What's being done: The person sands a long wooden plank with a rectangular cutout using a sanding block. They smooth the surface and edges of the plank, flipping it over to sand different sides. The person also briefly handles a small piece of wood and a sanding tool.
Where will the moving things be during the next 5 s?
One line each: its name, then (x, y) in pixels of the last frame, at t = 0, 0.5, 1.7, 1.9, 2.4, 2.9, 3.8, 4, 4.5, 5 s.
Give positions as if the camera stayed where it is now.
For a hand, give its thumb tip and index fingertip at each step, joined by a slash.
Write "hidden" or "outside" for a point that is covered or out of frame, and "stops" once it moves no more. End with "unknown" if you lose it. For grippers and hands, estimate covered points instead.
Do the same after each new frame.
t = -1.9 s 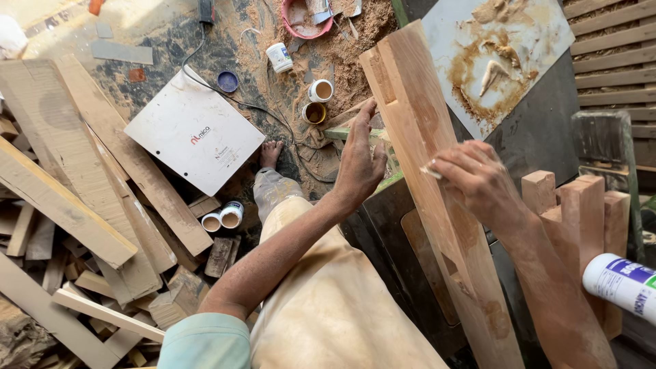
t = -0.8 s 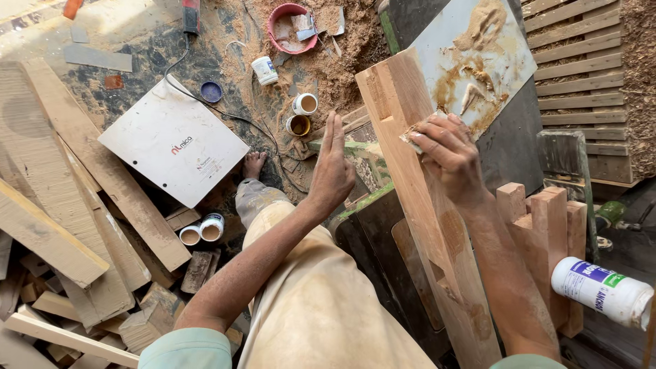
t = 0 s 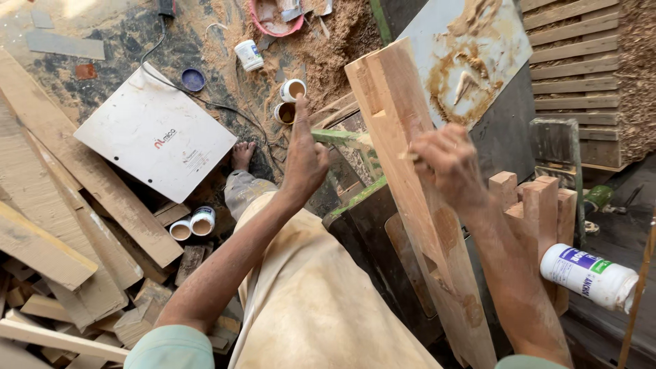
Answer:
long wooden plank with rectangular cutout: (443, 262) (443, 262) (431, 264) (432, 266) (415, 251) stops
small flat sanding/scraping piece: (412, 157) (417, 141) (414, 142) (409, 155) (430, 214) (458, 279) (465, 320) (466, 320) (431, 352) outside
left hand: (312, 148)/(293, 90) (362, 143)/(337, 97) (365, 129)/(376, 140) (365, 124)/(378, 138) (368, 98)/(340, 69) (488, 163)/(522, 115) outside outside (463, 223)/(481, 230) (454, 276)/(438, 256)
right hand: (410, 152)/(412, 148) (415, 152)/(414, 136) (420, 157)/(415, 133) (416, 163)/(411, 145) (443, 228)/(436, 210) (460, 289)/(460, 275) (467, 328)/(466, 317) (470, 328)/(470, 318) (437, 364)/(432, 352) outside

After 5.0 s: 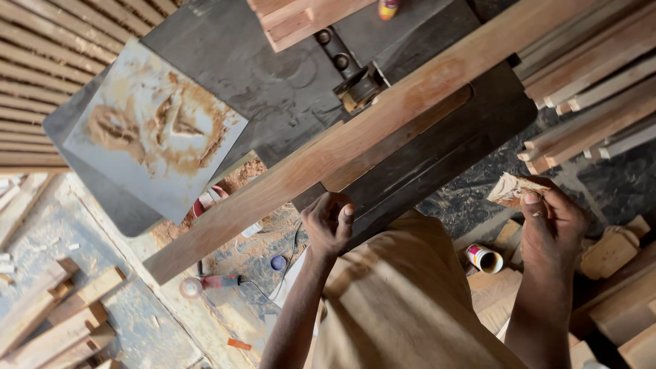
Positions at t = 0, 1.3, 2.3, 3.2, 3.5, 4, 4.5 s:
long wooden plank with rectangular cutout: (384, 116) (385, 152) (359, 159) (363, 155) (362, 150) (361, 151) (359, 158)
small flat sanding/scraping piece: (515, 191) (591, 133) (597, 100) (595, 90) (583, 87) (582, 83) (591, 117)
left hand: (351, 203)/(346, 204) (446, 149)/(447, 101) (423, 152)/(409, 106) (433, 142)/(419, 107) (434, 139)/(421, 101) (432, 143)/(420, 104) (436, 145)/(421, 108)
right hand: (529, 192)/(522, 185) (608, 133)/(590, 130) (605, 108)/(601, 98) (603, 96)/(599, 86) (590, 86)/(588, 89) (587, 84)/(589, 86) (594, 120)/(600, 113)

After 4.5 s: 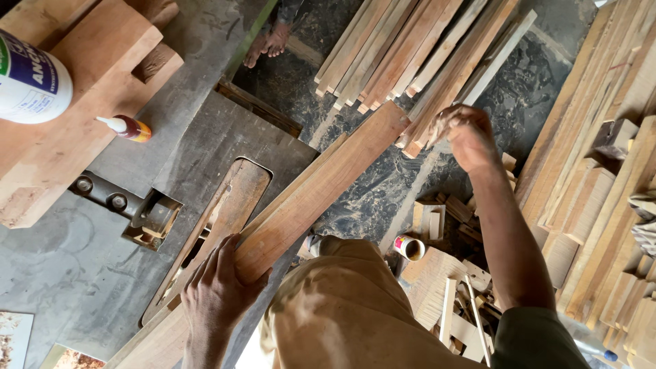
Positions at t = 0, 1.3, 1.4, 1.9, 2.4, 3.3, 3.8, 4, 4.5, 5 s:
long wooden plank with rectangular cutout: (228, 271) (249, 284) (245, 283) (235, 286) (247, 282) (246, 275) (250, 277) (249, 282) (264, 284) (273, 291)
small flat sanding/scraping piece: (441, 125) (405, 111) (406, 114) (402, 141) (409, 125) (468, 110) (447, 95) (454, 113) (457, 114) (415, 110)
left hand: (271, 265)/(236, 236) (281, 283)/(251, 249) (277, 283)/(247, 248) (271, 280)/(240, 247) (279, 277)/(249, 247) (287, 270)/(257, 242) (287, 273)/(261, 243) (286, 274)/(259, 246) (291, 287)/(263, 255) (297, 295)/(264, 256)
right hand: (447, 125)/(446, 122) (412, 108)/(409, 108) (414, 112)/(409, 115) (405, 142)/(404, 140) (416, 126)/(411, 126) (480, 107)/(469, 113) (453, 91)/(448, 93) (460, 103)/(453, 107) (470, 104)/(472, 104) (422, 109)/(422, 115)

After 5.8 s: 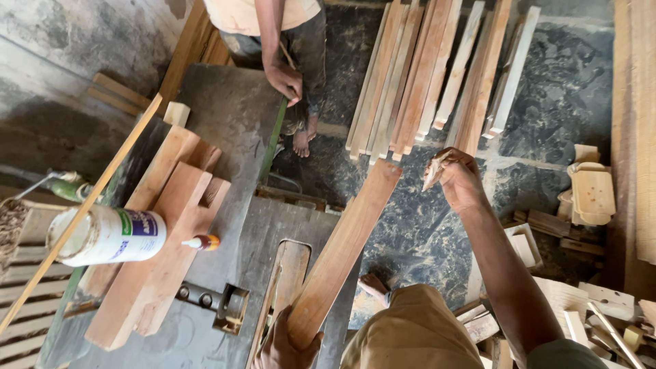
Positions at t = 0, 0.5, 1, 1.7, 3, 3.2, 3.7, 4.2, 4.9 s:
long wooden plank with rectangular cutout: (297, 333) (267, 309) (251, 314) (272, 314) (269, 339) (271, 333) (265, 334) (270, 315) (268, 334)
small flat sanding/scraping piece: (433, 173) (423, 208) (364, 225) (333, 211) (267, 296) (268, 299) (263, 296) (247, 304) (265, 283)
left hand: (318, 338)/(286, 305) (295, 294)/(261, 285) (269, 260)/(259, 284) (277, 255)/(275, 282) (245, 358)/(265, 307) (245, 352)/(267, 303) (236, 355)/(260, 303) (240, 335)/(268, 290) (243, 353)/(269, 308)
right hand: (441, 168)/(439, 159) (437, 197)/(433, 198) (374, 210)/(370, 209) (340, 200)/(332, 197) (284, 298)/(279, 308) (285, 300)/(280, 313) (282, 294)/(275, 304) (263, 302)/(256, 311) (281, 278)/(277, 292)

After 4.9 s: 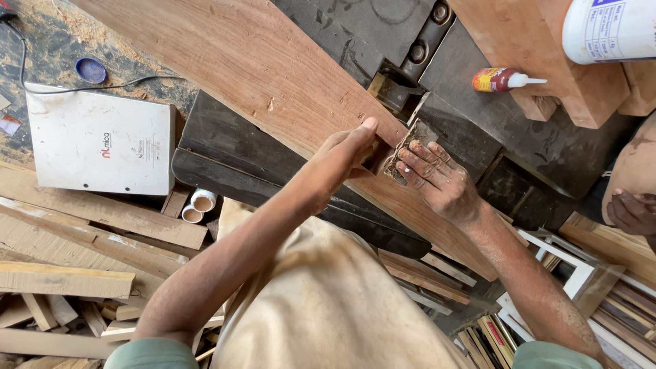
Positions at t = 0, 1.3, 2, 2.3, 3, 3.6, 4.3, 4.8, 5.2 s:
long wooden plank with rectangular cutout: (367, 152) (364, 147) (370, 139) (365, 143) (376, 137) stops
small flat sanding/scraping piece: (411, 151) (407, 156) (427, 194) (426, 213) (426, 128) (418, 135) (424, 152) (443, 154) (425, 131)
left hand: (369, 122)/(384, 149) (368, 135)/(373, 130) (349, 138)/(358, 119) (348, 141)/(357, 124) (342, 140)/(363, 121) (342, 134)/(363, 115) (369, 136)/(375, 124) (371, 128)/(383, 117) (357, 122)/(368, 108)
right hand: (412, 175)/(398, 164) (413, 191)/(401, 172) (419, 220)/(417, 201) (421, 231)/(422, 214) (420, 149)/(409, 129) (415, 157)/(405, 142) (422, 176)/(412, 159) (440, 176)/(431, 162) (423, 158)/(413, 141)

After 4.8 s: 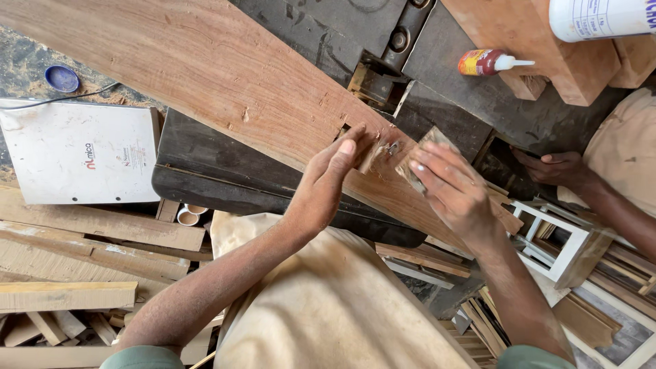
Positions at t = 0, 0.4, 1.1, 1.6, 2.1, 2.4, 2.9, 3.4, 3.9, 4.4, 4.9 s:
small flat sanding/scraping piece: (425, 159) (406, 136) (397, 132) (407, 152) (414, 201) (418, 200) (409, 205) (409, 208) stops
left hand: (349, 144)/(361, 126) (334, 137)/(345, 117) (329, 134)/(346, 118) (312, 140)/(335, 118) (381, 195)/(344, 116) (383, 209)/(352, 126) (385, 211)/(355, 124) (389, 208)/(366, 115) (391, 212)/(374, 117) (385, 217)/(365, 121) (381, 216)/(365, 114)
right hand: (423, 180)/(413, 168) (406, 163)/(395, 147) (389, 151)/(387, 133) (406, 174)/(393, 155) (424, 214)/(418, 196) (430, 212)/(426, 199) (417, 214)/(415, 202) (417, 215)/(416, 205) stops

